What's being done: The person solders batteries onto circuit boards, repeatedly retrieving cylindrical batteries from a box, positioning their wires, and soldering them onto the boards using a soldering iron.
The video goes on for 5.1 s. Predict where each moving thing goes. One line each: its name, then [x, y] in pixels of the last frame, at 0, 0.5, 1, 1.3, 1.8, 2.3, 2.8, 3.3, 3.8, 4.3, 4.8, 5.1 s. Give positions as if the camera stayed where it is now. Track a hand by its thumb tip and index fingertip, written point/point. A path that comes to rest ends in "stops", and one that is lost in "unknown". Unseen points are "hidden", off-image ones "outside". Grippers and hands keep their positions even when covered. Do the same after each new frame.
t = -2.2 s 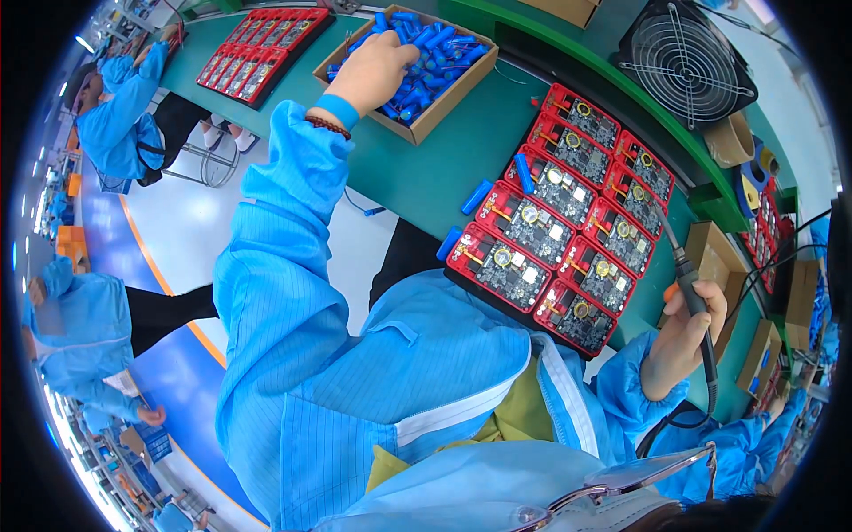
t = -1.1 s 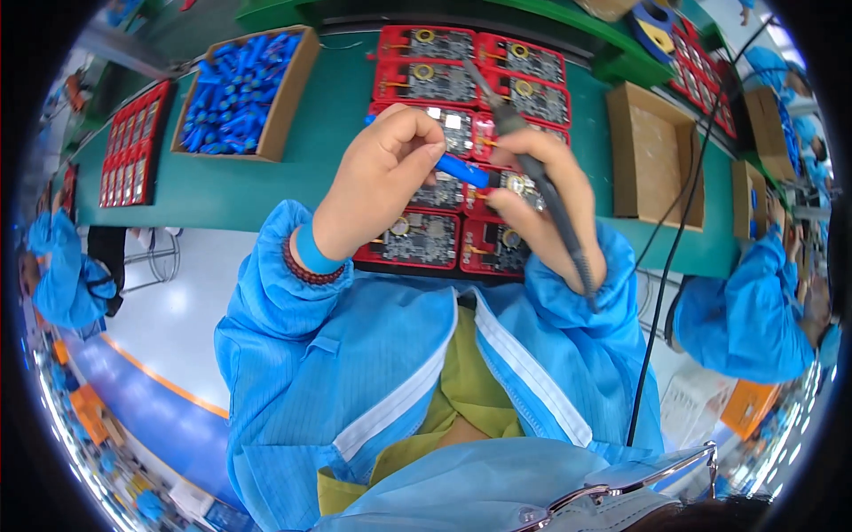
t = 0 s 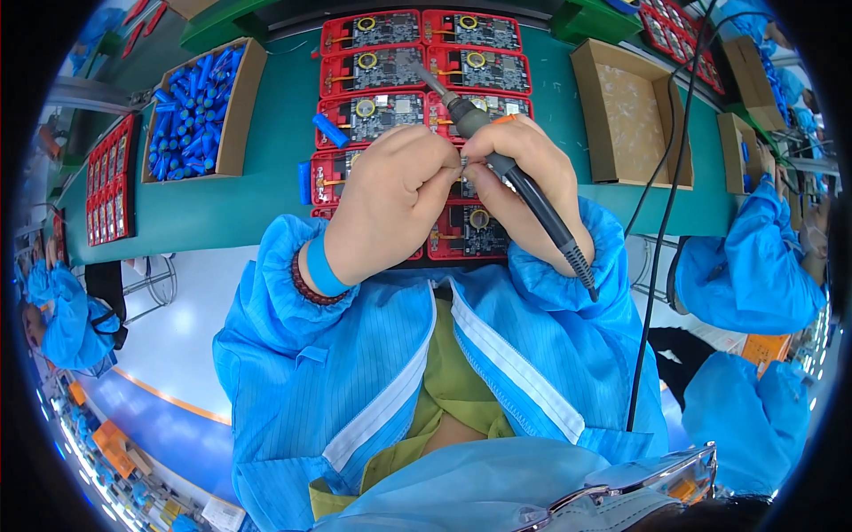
soldering iron: [498, 158] [664, 111] [466, 40] [434, 36] [426, 42] [429, 37] [424, 40] [444, 32] [568, 76] [567, 99] [557, 120] [449, 129]
blue cylindrical battery: hidden hidden hidden hidden hidden hidden hidden hidden hidden hidden [240, 90] [407, 141]
left hand: [446, 171]/[449, 167] [344, 87]/[342, 90] [346, 61]/[342, 62] [346, 63]/[342, 65] [347, 63]/[343, 64] [347, 63]/[343, 64] [347, 62]/[343, 63] [347, 59]/[344, 62] [296, 59]/[296, 56] [216, 113]/[222, 99] [212, 101]/[227, 87] [379, 118]/[397, 117]
right hand: [475, 169]/[473, 146] [649, 111]/[656, 97] [431, 27]/[422, 44] [409, 21]/[405, 42] [405, 29]/[402, 47] [407, 25]/[405, 43] [402, 33]/[401, 47] [436, 32]/[426, 35] [603, 98]/[564, 69] [587, 111]/[554, 86] [551, 143]/[533, 111] [424, 168]/[417, 119]

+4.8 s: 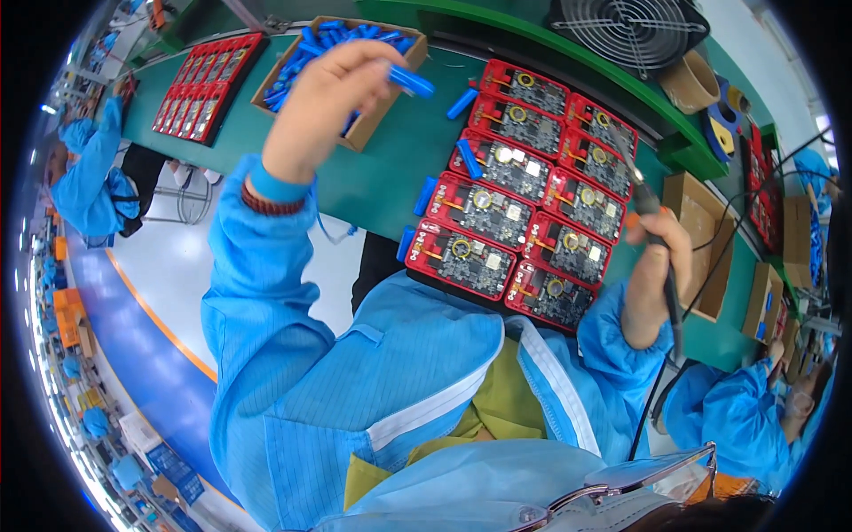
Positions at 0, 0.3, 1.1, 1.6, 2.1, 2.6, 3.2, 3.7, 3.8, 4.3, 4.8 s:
soldering iron: [655, 233] [578, 207] [605, 207] [604, 236] [611, 257] [595, 230] [705, 244] [680, 173] [628, 112] [585, 84] [582, 85]
blue cylindrical battery: [410, 81] [543, 201] [560, 233] [536, 255] [528, 265] hidden hidden hidden hidden hidden hidden
left hand: [382, 75]/[397, 71] [528, 172]/[538, 177] [550, 200]/[554, 206] [556, 229]/[556, 236] [561, 245]/[556, 252] [559, 219]/[565, 216] [530, 133]/[529, 136] [495, 65]/[493, 63] [496, 58]/[493, 56] [496, 67]/[494, 65] [496, 68]/[491, 67]
right hand: [647, 249]/[639, 218] [543, 228]/[563, 190] [571, 214]/[592, 184] [573, 240]/[589, 224] [577, 256]/[595, 246] [581, 233]/[589, 212] [693, 245]/[705, 226] [668, 165]/[665, 147] [612, 90]/[601, 91] [560, 63]/[554, 70] [558, 65]/[552, 72]

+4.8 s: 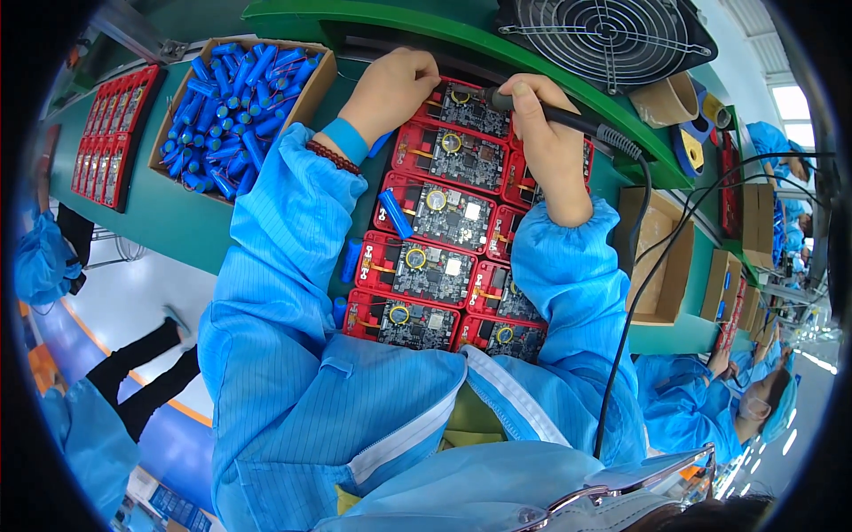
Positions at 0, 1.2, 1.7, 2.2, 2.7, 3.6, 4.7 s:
soldering iron: [543, 110] [544, 115] [540, 114] [549, 114] [636, 217] [663, 317] [565, 311]
right hand: [514, 86]/[505, 91] [521, 89]/[510, 91] [514, 91]/[504, 92] [522, 90]/[512, 91] [642, 223]/[624, 187] [686, 340]/[667, 294] [526, 322]/[556, 298]

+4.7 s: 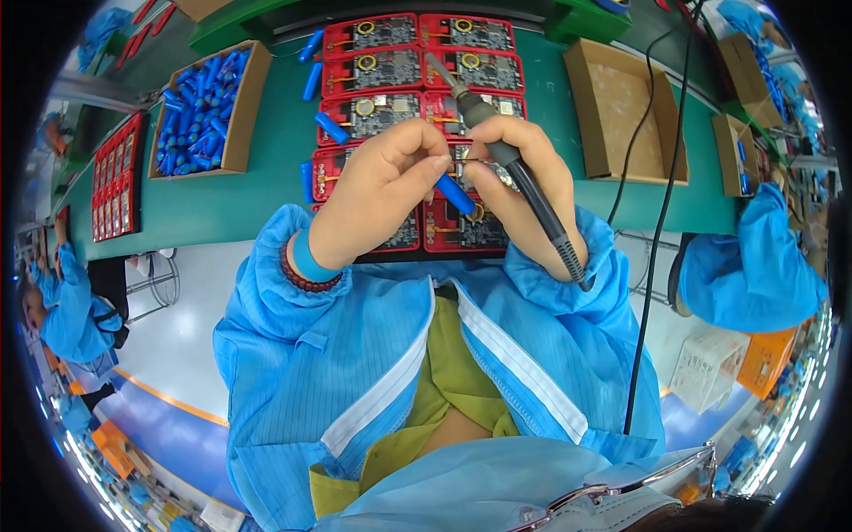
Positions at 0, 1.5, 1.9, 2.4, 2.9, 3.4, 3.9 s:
soldering iron: [501, 146] [631, 166] [667, 142] [574, 250] [553, 241] [562, 238] [552, 237]
blue cylindrical battery: [454, 194] [396, 211] [409, 260] hidden hidden hidden hidden
left hand: [443, 160]/[445, 161] [435, 168]/[437, 167] [422, 207]/[420, 207] [441, 210]/[442, 206] stops
right hand: [468, 174]/[477, 130] [588, 177]/[590, 152] [653, 131]/[659, 120] [572, 263]/[558, 245] [537, 252]/[534, 238] [553, 250]/[545, 235] [542, 244]/[535, 233]

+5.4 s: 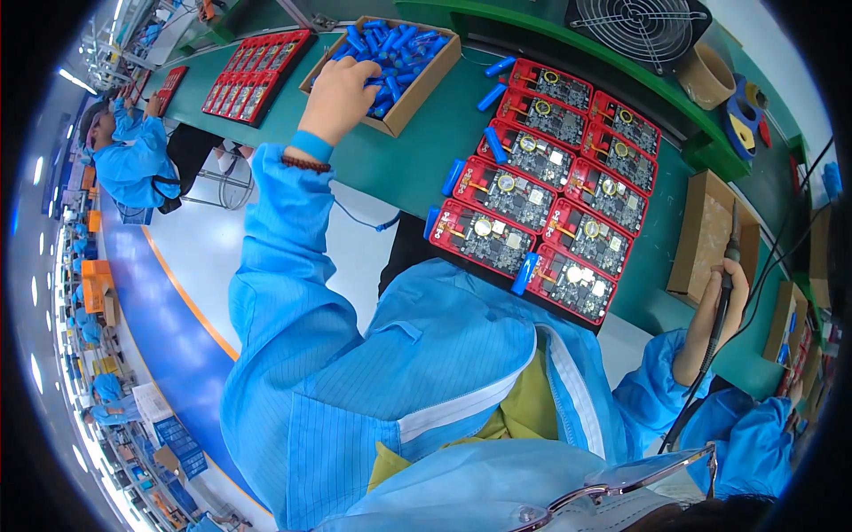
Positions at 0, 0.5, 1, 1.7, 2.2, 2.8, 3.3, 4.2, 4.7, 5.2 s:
soldering iron: [727, 282] [718, 280] [670, 266] [640, 279] [640, 274] [729, 284] [649, 274] [646, 272] [643, 269] [690, 288]
left hand: [374, 81]/[379, 73] [385, 86]/[378, 77] [551, 190]/[563, 172] [600, 276]/[600, 280] [606, 264]/[609, 258] [563, 203]/[560, 200] [568, 208]/[565, 204] stops
right hand: [720, 275]/[729, 263] [714, 279]/[719, 267] [647, 274]/[666, 252] [621, 279]/[637, 256] [624, 277]/[639, 259] [721, 280]/[721, 268] [642, 269]/[635, 263] [638, 265]/[633, 260] [634, 262]/[630, 259] [690, 291]/[682, 272]

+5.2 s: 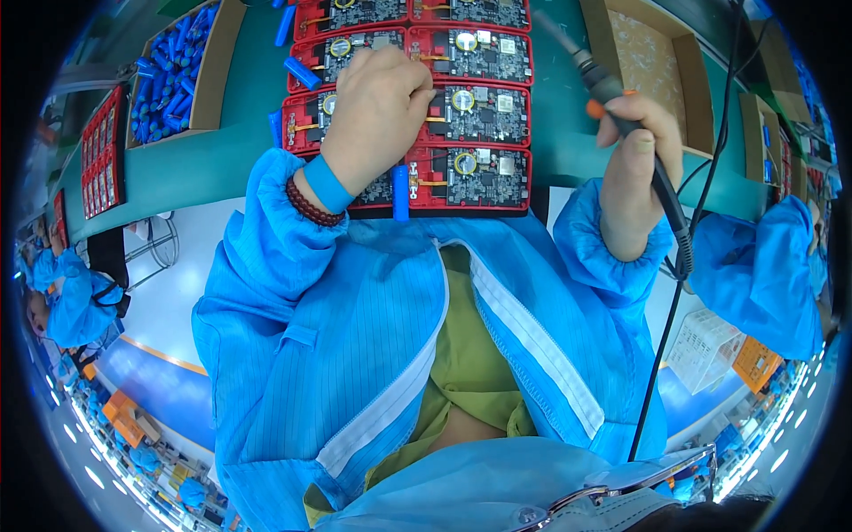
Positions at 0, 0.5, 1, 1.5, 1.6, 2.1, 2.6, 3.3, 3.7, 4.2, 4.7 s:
soldering iron: [628, 126] [657, 152] [653, 167] [654, 166] [655, 168] [657, 166] [671, 166] [728, 170] [670, 105] [624, 96] [540, 74]
left hand: [425, 89]/[421, 86] [445, 139]/[461, 128] [452, 173]/[476, 161] [476, 180]/[500, 167] [477, 182]/[501, 170] [464, 198]/[486, 191] [482, 178]/[504, 168] [591, 66]/[589, 57] [172, 65]/[173, 63] [189, 78]/[183, 80] [341, 74]/[353, 51]
right hand: [630, 132]/[608, 107] [664, 164]/[649, 127] [656, 173]/[642, 143] [658, 179]/[643, 145] [660, 179]/[644, 146] [657, 175]/[647, 144] [668, 169]/[662, 141] [749, 196]/[736, 156] [685, 126]/[666, 96] [636, 110]/[617, 86] [497, 112]/[506, 60]

